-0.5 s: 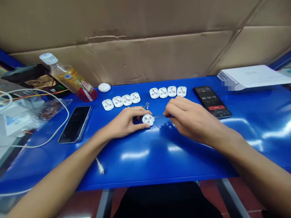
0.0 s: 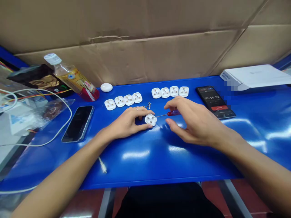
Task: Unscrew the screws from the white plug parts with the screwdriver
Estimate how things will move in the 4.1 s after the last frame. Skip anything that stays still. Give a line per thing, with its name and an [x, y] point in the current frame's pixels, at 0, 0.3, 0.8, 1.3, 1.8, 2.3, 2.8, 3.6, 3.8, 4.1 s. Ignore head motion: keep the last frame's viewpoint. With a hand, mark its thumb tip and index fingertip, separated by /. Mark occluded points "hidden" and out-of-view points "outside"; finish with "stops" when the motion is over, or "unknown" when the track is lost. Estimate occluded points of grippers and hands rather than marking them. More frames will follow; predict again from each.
red-handled screwdriver: [169, 114] [169, 114] [170, 116] [170, 116] [169, 115] [169, 114] [170, 115] [170, 115] [170, 114] [169, 104]
left hand: [154, 127]/[157, 116] [153, 127]/[157, 115] [153, 127]/[156, 115] [153, 127]/[156, 115] [153, 126]/[156, 115] [153, 127]/[157, 115] [153, 126]/[157, 115] [153, 127]/[156, 114] [152, 128]/[155, 113] [149, 113]/[151, 108]
right hand: [169, 118]/[165, 111] [171, 118]/[165, 112] [168, 120]/[165, 110] [170, 116]/[167, 114] [171, 117]/[166, 114] [171, 117]/[165, 115] [171, 119]/[165, 113] [175, 117]/[168, 112] [176, 117]/[169, 113] [172, 108]/[169, 105]

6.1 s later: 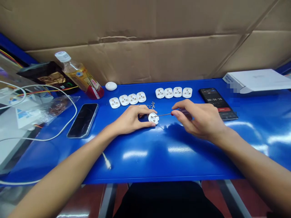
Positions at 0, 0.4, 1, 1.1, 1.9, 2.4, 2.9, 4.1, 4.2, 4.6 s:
red-handled screwdriver: [172, 114] [173, 115] [174, 114] [173, 114] [174, 112] [174, 114] [174, 112] [175, 105] [177, 109] [176, 118]
left hand: [157, 126]/[159, 115] [160, 126]/[160, 120] [159, 125]/[159, 118] [159, 125]/[159, 118] [158, 126]/[160, 117] [158, 126]/[160, 116] [158, 124]/[160, 116] [150, 105]/[157, 105] [151, 106]/[154, 104] [157, 127]/[157, 113]
right hand: [173, 113]/[174, 113] [172, 119]/[171, 116] [176, 115]/[169, 108] [176, 118]/[168, 109] [176, 115]/[170, 107] [177, 112]/[173, 110] [175, 116]/[171, 111] [179, 107]/[175, 106] [182, 110]/[178, 111] [179, 118]/[175, 121]

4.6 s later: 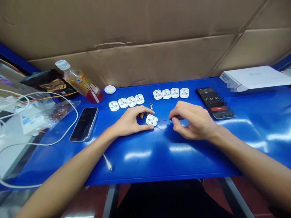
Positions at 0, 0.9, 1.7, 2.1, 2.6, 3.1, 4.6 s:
right hand: [175, 119]/[171, 123] [173, 119]/[170, 122] [173, 120]/[169, 122] [172, 118]/[168, 119] [167, 121]/[172, 124] [169, 120]/[164, 117] [169, 121]/[165, 111]

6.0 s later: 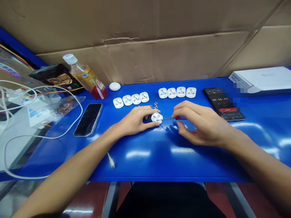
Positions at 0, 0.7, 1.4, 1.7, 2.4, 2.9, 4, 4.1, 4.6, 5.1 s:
red-handled screwdriver: [176, 118] [176, 118] [176, 106] [175, 106] [175, 106] [179, 101] [183, 112] [183, 112] [181, 112] [176, 115]
white plug part: [157, 118] [157, 118] [157, 118] [156, 117] [157, 118] [156, 117] [153, 95] stops
white plug part: [163, 93] [163, 93] [163, 93] [163, 93] [163, 93] [163, 93] [164, 93] [163, 93] [157, 116] [155, 116]
left hand: [161, 126]/[162, 113] [161, 126]/[162, 114] [158, 116]/[158, 108] [159, 117]/[161, 108] [159, 116]/[161, 108] [158, 115]/[154, 115] [165, 90]/[164, 89] [165, 90]/[164, 90] [159, 111]/[155, 113] [156, 125]/[160, 107]
right hand: [178, 123]/[172, 118] [176, 120]/[172, 117] [177, 111]/[173, 106] [176, 111]/[170, 107] [176, 111]/[170, 107] [184, 104]/[176, 100] [182, 108]/[177, 102] [182, 108]/[177, 102] [180, 110]/[180, 112] [178, 115]/[175, 116]

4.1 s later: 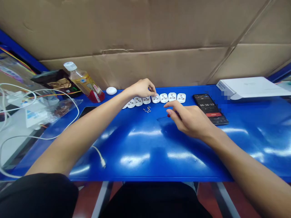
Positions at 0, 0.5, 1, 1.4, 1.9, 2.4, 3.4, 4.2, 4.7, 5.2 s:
red-handled screwdriver: [170, 116] [168, 116] [163, 119] stops
white plug part: [156, 98] [148, 119] stops
left hand: [157, 95]/[156, 95] [149, 114]/[147, 117] [147, 127]/[151, 111] [148, 127]/[149, 116] [149, 128]/[148, 118] [149, 127]/[149, 116] stops
right hand: [168, 112]/[165, 107] [167, 115]/[168, 116] [165, 118]/[163, 120] [166, 120]/[163, 121] [162, 118]/[171, 122] [162, 121]/[162, 118] [163, 118]/[161, 109] [162, 119]/[161, 112] [165, 119]/[162, 115] [165, 120]/[161, 118]

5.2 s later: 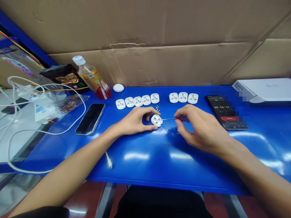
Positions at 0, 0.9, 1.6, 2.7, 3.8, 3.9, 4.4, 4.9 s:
red-handled screwdriver: [177, 119] [177, 110] [176, 121] stops
left hand: [159, 129]/[160, 116] [154, 110]/[163, 111] [158, 129]/[159, 118] [160, 131]/[164, 121] stops
right hand: [179, 121]/[175, 119] [178, 115]/[173, 112] [177, 123]/[174, 122] [176, 121]/[174, 118] [179, 121]/[177, 112] [179, 125]/[176, 117] [178, 124]/[175, 117] [179, 121]/[177, 119]

